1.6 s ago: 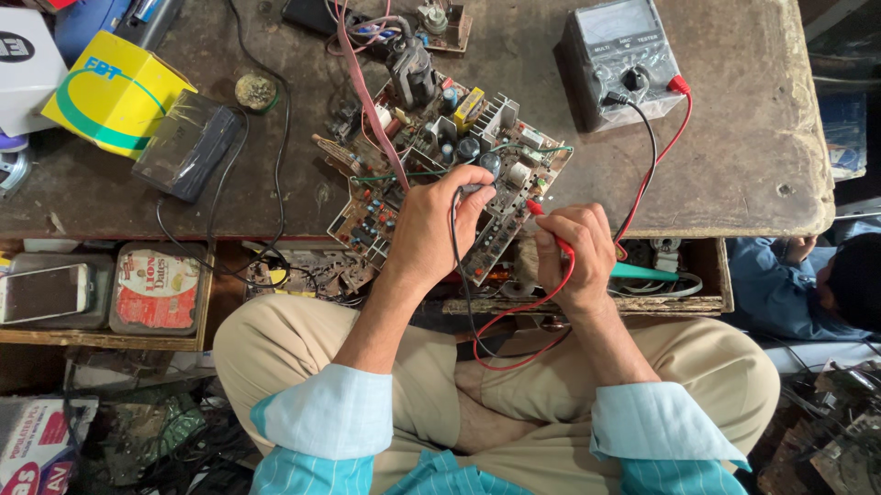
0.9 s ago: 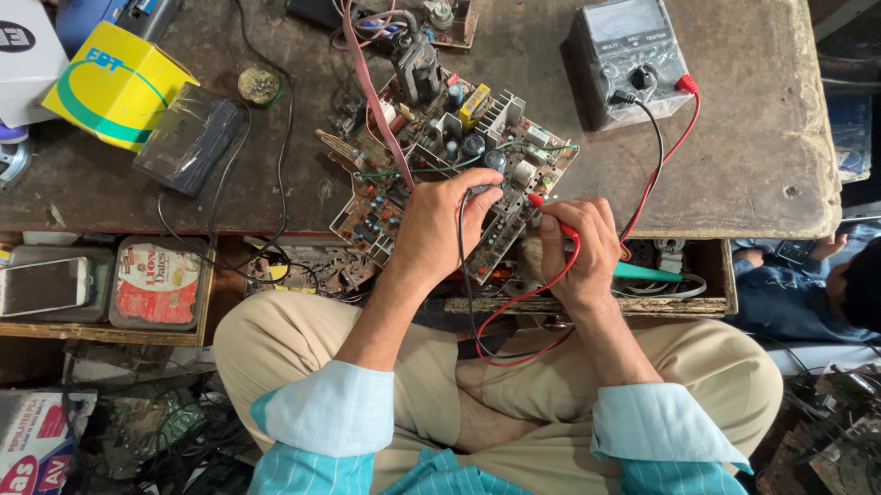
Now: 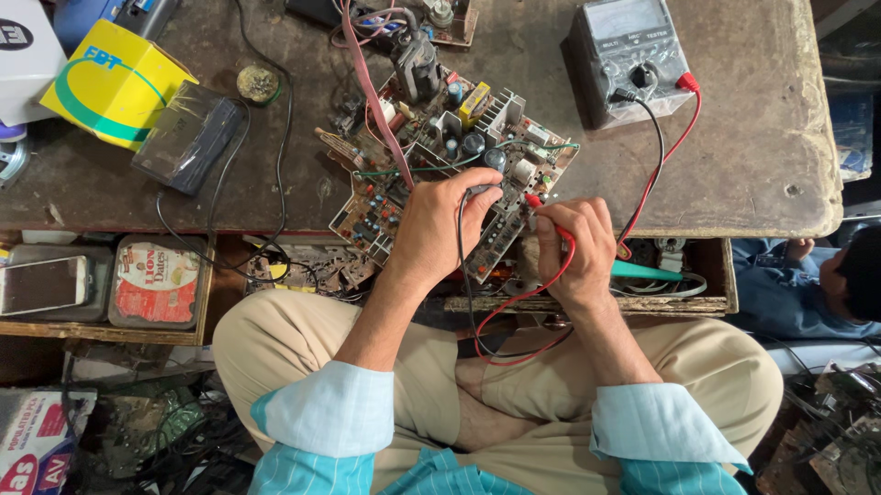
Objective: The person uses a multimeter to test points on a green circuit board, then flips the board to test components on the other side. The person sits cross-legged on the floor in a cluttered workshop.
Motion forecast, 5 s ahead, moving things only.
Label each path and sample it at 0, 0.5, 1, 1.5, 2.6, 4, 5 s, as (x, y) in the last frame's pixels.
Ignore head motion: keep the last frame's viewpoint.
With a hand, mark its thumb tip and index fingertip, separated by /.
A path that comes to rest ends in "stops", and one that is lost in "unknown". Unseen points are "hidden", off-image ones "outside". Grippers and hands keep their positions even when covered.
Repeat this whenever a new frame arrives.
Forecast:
green circuit board with components: (446, 166) (446, 166) (446, 166) (446, 166) (446, 166) (434, 164) (358, 56)
red multimeter probe: (548, 216) (550, 214) (546, 214) (545, 215) (635, 182) (726, 181) (718, 175)
black multimeter probe: (480, 188) (479, 189) (480, 189) (479, 189) (523, 199) (682, 154) (669, 148)
left hand: (497, 190)/(496, 175) (495, 189)/(495, 174) (495, 190)/(496, 172) (494, 191)/(495, 173) (532, 210)/(535, 195) (507, 180)/(493, 162) outside
right hand: (540, 212)/(545, 209) (545, 213)/(549, 209) (538, 213)/(542, 208) (538, 214)/(547, 208) (613, 206)/(616, 191) (702, 174)/(710, 178) (697, 167)/(704, 175)

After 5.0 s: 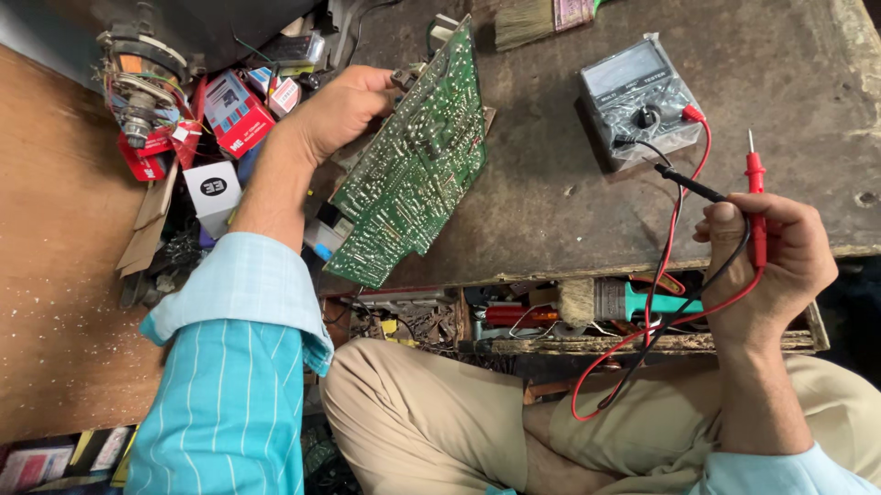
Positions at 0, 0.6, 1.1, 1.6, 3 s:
green circuit board with components: (410, 162) (483, 229) (462, 206) (479, 207) (479, 207)
red multimeter probe: (756, 203) (768, 201) (694, 224) (619, 250) (668, 313)
black multimeter probe: (692, 186) (706, 181) (644, 210) (536, 244) (616, 331)
left hand: (402, 108)/(431, 102) (518, 195)/(505, 194) (524, 238)/(525, 202) (525, 247)/(531, 233) (614, 348)/(609, 328)
right hand: (726, 200)/(742, 206) (736, 204)/(750, 202) (664, 237)/(672, 232) (601, 272)/(605, 252) (651, 351)/(641, 315)

